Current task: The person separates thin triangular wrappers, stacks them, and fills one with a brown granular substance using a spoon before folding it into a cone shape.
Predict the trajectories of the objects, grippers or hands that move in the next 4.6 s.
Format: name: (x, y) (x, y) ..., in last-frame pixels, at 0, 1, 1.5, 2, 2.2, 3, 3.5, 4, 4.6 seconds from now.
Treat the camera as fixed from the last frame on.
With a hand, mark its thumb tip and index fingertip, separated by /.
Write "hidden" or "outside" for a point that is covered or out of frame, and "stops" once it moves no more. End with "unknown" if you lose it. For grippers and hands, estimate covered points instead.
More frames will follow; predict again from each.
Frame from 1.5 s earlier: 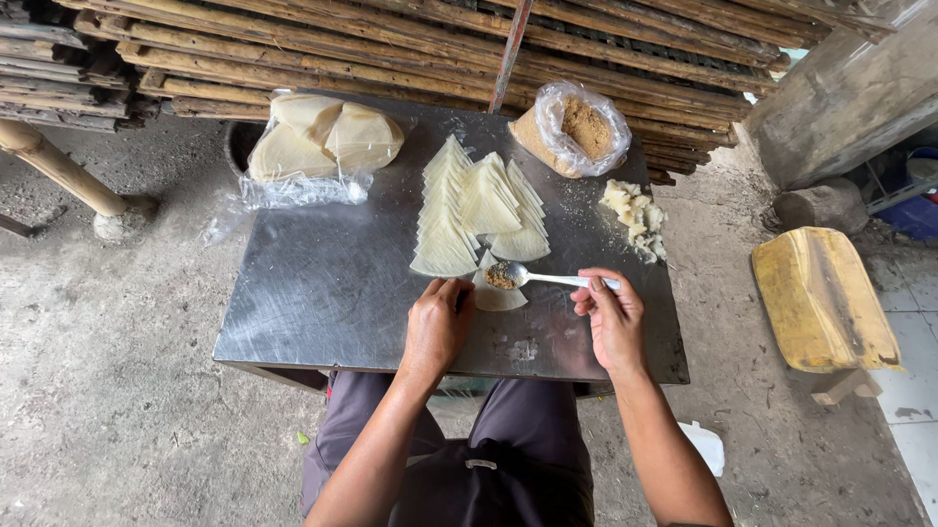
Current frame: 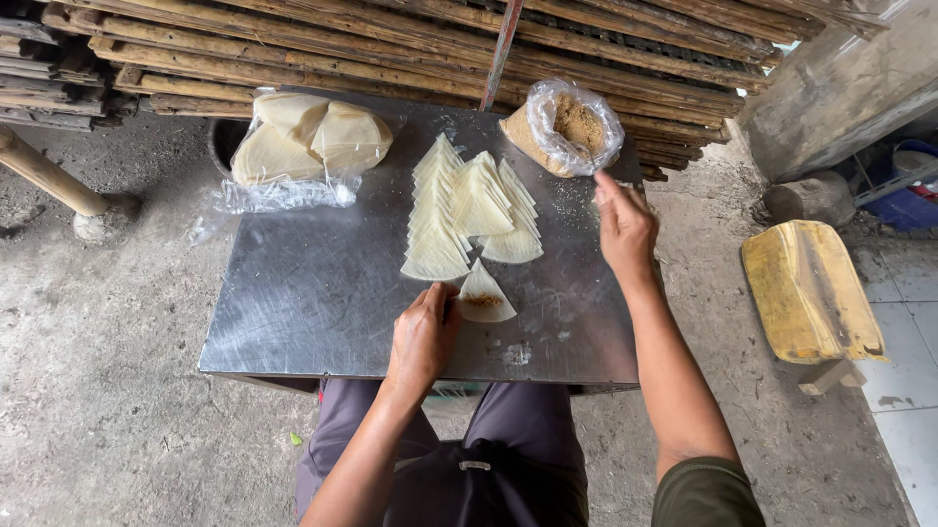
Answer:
metal spoon: (594, 165) (587, 189) stops
left hand: (455, 302)/(451, 290) (465, 304)/(463, 292) (468, 306)/(467, 290) (472, 321)/(472, 303) (472, 317)/(471, 302) (475, 319)/(472, 306) (469, 302)/(469, 295) (465, 302)/(465, 293) (471, 302)/(461, 296)
right hand: (601, 190)/(598, 172) (513, 322)/(509, 303) (489, 310)/(489, 300) (497, 321)/(489, 306) (494, 312)/(487, 300) (490, 314)/(486, 302) (490, 301)/(490, 292) (489, 320)/(485, 304) (490, 301)/(497, 292)

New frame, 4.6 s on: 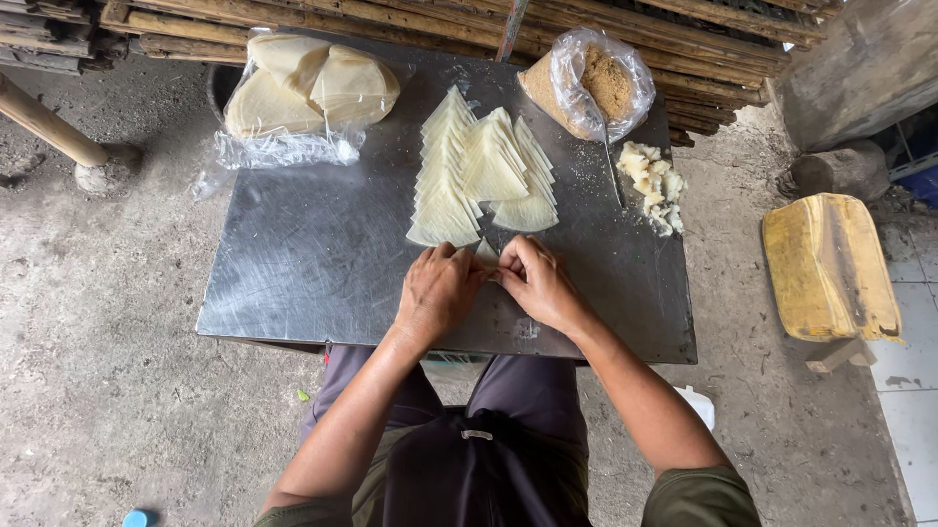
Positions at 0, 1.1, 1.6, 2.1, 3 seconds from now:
right hand: (501, 274)/(508, 265) (500, 276)/(502, 264) (500, 276)/(498, 259) (500, 273)/(498, 265) (489, 287)/(495, 247)

